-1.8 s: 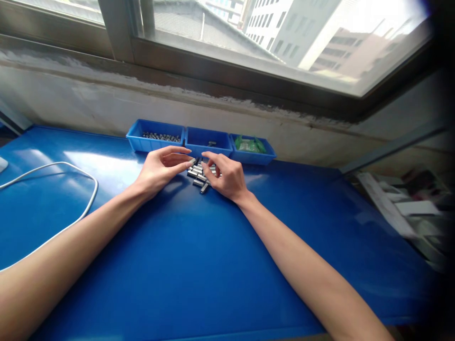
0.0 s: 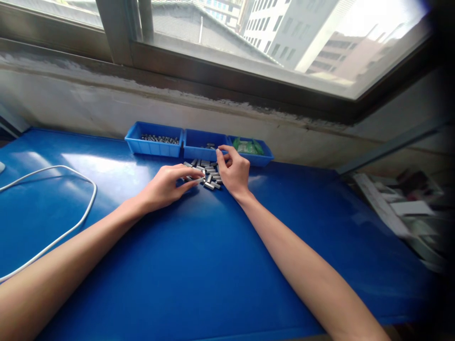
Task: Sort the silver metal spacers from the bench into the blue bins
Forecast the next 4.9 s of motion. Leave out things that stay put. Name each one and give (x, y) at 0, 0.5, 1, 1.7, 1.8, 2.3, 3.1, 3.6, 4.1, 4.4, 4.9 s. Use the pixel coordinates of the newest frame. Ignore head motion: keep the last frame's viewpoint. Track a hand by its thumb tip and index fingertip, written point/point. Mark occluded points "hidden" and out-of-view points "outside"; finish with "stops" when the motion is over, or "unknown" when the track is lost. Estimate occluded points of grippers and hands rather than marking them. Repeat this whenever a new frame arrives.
silver metal spacer: (200, 179) (189, 166) (196, 169) (219, 144) (220, 146) hidden hidden hidden hidden hidden hidden
left hand: (200, 182)/(205, 177) (195, 169)/(190, 155) (196, 168)/(194, 156) (196, 179)/(196, 175) (195, 185)/(197, 180) (193, 172)/(194, 174) (195, 169)/(189, 165) (195, 167)/(189, 166) (192, 179)/(196, 175) (192, 178)/(194, 174) (188, 176)/(191, 178)
right hand: (218, 150)/(217, 149) (212, 157)/(209, 151) (197, 173)/(196, 168) (219, 150)/(219, 148) (222, 148)/(222, 148) (217, 151)/(216, 147) (211, 159)/(208, 155) (197, 174)/(193, 167) (222, 149)/(220, 148) (221, 150)/(218, 150) (220, 150)/(217, 153)

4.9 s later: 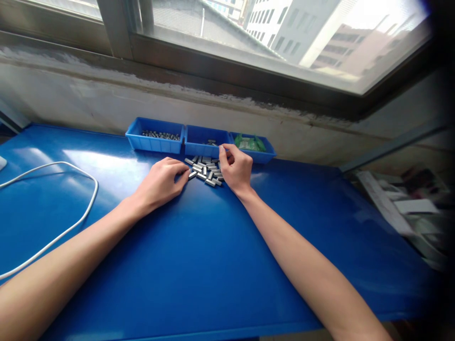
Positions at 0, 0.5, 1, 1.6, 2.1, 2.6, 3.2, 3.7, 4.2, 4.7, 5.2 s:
silver metal spacer: (189, 162) (183, 164) (195, 162) (221, 143) hidden hidden hidden hidden hidden hidden hidden
silver metal spacer: hidden hidden hidden hidden hidden (195, 161) (200, 164) (197, 162) (218, 145) hidden hidden
left hand: (189, 172)/(192, 174) (188, 165)/(191, 159) (198, 160)/(192, 147) (198, 181)/(198, 174) (193, 174)/(196, 171) (200, 162)/(195, 155) (200, 158)/(198, 153) (196, 154)/(197, 154) (196, 173)/(203, 167) (204, 180)/(204, 179) (201, 167)/(195, 155)
right hand: (221, 147)/(218, 149) (217, 151)/(213, 151) (198, 172)/(196, 161) (220, 147)/(220, 145) (221, 147)/(220, 141) (212, 157)/(209, 149) (200, 169)/(198, 163) (203, 167)/(199, 160) (223, 146)/(224, 143) (224, 145)/(220, 146) (210, 159)/(207, 152)

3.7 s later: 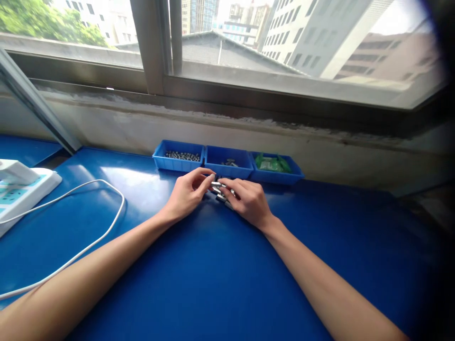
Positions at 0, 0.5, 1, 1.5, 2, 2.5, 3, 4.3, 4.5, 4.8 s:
silver metal spacer: (216, 184) (237, 166) hidden hidden hidden hidden hidden hidden hidden hidden
silver metal spacer: hidden hidden hidden (213, 184) (219, 184) (244, 164) hidden hidden hidden hidden
silver metal spacer: hidden hidden hidden hidden hidden (238, 206) (238, 206) (238, 206) (232, 211) (230, 199)
left hand: (215, 177)/(216, 175) (214, 195)/(222, 188) (222, 202)/(222, 201) (220, 189)/(214, 176) (219, 185)/(216, 173) (227, 212)/(236, 208) (223, 199)/(225, 190) (229, 215)/(240, 205) (230, 215)/(233, 210) (227, 201)/(226, 197)
right hand: (222, 188)/(218, 181) (242, 167)/(243, 164) (243, 167)/(239, 167) (229, 181)/(226, 173) (221, 189)/(216, 180) (247, 165)/(246, 165) (245, 166)/(240, 167) (244, 165)/(243, 166) (244, 165)/(242, 166) (242, 167)/(238, 169)

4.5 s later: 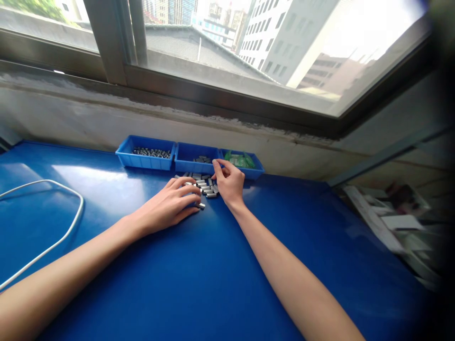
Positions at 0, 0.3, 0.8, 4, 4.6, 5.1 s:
silver metal spacer: (200, 205) (197, 193) (187, 179) hidden hidden hidden
left hand: (198, 209)/(202, 204) (195, 195)/(195, 192) (189, 183)/(183, 170) (195, 197)/(198, 195) (189, 180)/(189, 176) (189, 182)/(186, 176)
right hand: (213, 161)/(212, 162) (211, 163)/(208, 165) (193, 185)/(189, 176) outside/(225, 337) (201, 187)/(198, 183) (193, 188)/(192, 183)

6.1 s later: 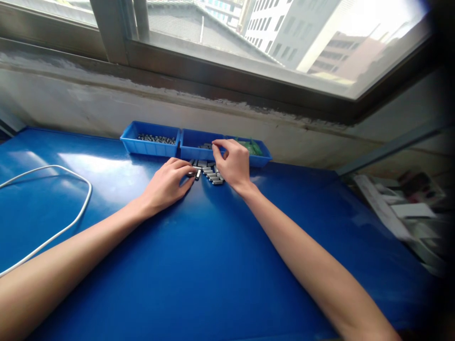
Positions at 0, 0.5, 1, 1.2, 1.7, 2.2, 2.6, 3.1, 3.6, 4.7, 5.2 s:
silver metal spacer: hidden hidden hidden hidden hidden (215, 180) (215, 181) (222, 169) (211, 152) hidden hidden
left hand: (195, 177)/(199, 173) (199, 180)/(194, 164) (196, 179)/(197, 166) (196, 178)/(198, 167) (199, 184)/(206, 173) (200, 183)/(205, 173) (200, 184)/(206, 172) (201, 184)/(206, 172) (200, 184)/(208, 173) (193, 183)/(201, 171) (200, 184)/(200, 183)
right hand: (215, 145)/(211, 145) (210, 177)/(216, 169) (211, 174)/(211, 167) (210, 177)/(207, 170) (211, 178)/(208, 173) (211, 185)/(212, 177) (211, 185)/(211, 178) (225, 166)/(224, 164) (210, 150)/(214, 146) (208, 186)/(211, 184) (219, 185)/(211, 184)

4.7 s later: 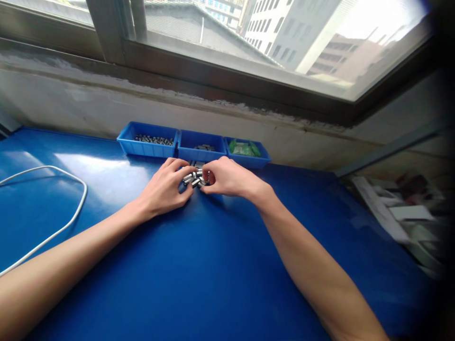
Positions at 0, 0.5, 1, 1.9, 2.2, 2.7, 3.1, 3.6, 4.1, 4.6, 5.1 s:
silver metal spacer: hidden (208, 182) (208, 154) hidden hidden hidden hidden hidden hidden hidden hidden
silver metal spacer: hidden hidden hidden (192, 167) (196, 157) (213, 143) hidden hidden hidden hidden hidden
silver metal spacer: hidden hidden hidden hidden hidden hidden (187, 178) (189, 169) (191, 167) (191, 168) (212, 150)
left hand: (191, 185)/(199, 172) (197, 185)/(197, 184) (198, 185)/(197, 184) (192, 166)/(191, 167) (189, 163)/(189, 167) (190, 179)/(190, 171) (191, 181)/(192, 177) (190, 173)/(193, 164) (192, 169)/(186, 156) (192, 166)/(184, 158) (193, 182)/(193, 179)
right hand: (205, 187)/(208, 185) (217, 187)/(209, 185) (207, 161)/(207, 157) (189, 174)/(190, 168) (193, 160)/(195, 161) (215, 143)/(213, 140) (216, 144)/(213, 145) (211, 146)/(208, 147) (195, 171)/(191, 162) (190, 173)/(188, 168) (215, 149)/(213, 149)

